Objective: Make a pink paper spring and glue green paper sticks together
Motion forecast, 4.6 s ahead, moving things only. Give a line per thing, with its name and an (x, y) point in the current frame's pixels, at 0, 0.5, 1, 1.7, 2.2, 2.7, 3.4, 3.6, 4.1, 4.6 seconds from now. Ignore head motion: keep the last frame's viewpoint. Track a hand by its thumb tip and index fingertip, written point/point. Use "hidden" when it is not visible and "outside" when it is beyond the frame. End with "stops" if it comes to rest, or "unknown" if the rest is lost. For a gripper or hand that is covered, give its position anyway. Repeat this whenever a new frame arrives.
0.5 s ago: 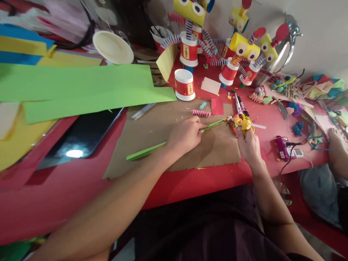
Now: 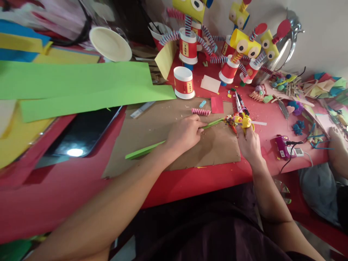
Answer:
green paper strips: (176, 138) (176, 138) (176, 138) (176, 138) (176, 138) (175, 139) (181, 131) (184, 127) (183, 130) (181, 130)
yellow hot glue gun: (243, 122) (244, 122) (242, 123) (238, 123) (240, 123) (235, 125) (255, 121) (264, 125) stops
left hand: (200, 129)/(207, 125) (200, 129)/(206, 125) (200, 129)/(206, 126) (200, 129)/(207, 125) (200, 129)/(206, 126) (200, 129)/(206, 126) (199, 120)/(206, 120) (201, 119)/(206, 121) (203, 123)/(202, 128) (202, 122)/(202, 127)
right hand: (235, 126)/(238, 128) (236, 126)/(239, 128) (234, 128)/(236, 129) (230, 128)/(233, 128) (232, 128)/(234, 129) (229, 129)/(232, 128) (244, 120)/(248, 116) (211, 117)/(212, 117) (215, 117)/(217, 121) (229, 106)/(224, 111)

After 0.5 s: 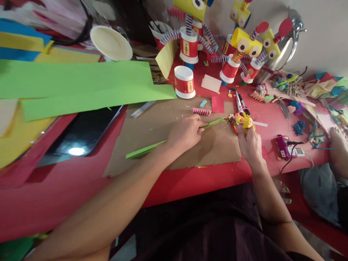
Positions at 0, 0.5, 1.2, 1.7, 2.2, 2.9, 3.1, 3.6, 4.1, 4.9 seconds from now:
green paper strips: (176, 138) (176, 138) (176, 138) (177, 137) (176, 138) (182, 131) (184, 127) (183, 130) (181, 129) (183, 120)
yellow hot glue gun: (244, 122) (242, 123) (238, 123) (240, 123) (236, 125) (256, 120) (265, 125) stops
left hand: (200, 129)/(207, 125) (201, 129)/(207, 125) (200, 128)/(207, 125) (201, 129)/(207, 125) (201, 128)/(207, 125) (200, 120)/(207, 119) (201, 119)/(207, 120) (204, 122)/(203, 128) (203, 121)/(202, 127) (196, 114)/(200, 118)
right hand: (236, 126)/(239, 128) (235, 127)/(236, 128) (231, 128)/(234, 127) (233, 128)/(235, 129) (229, 129)/(232, 128) (244, 120)/(249, 116) (212, 116)/(213, 116) (215, 117)/(218, 121) (230, 106)/(225, 111) (232, 109)/(234, 107)

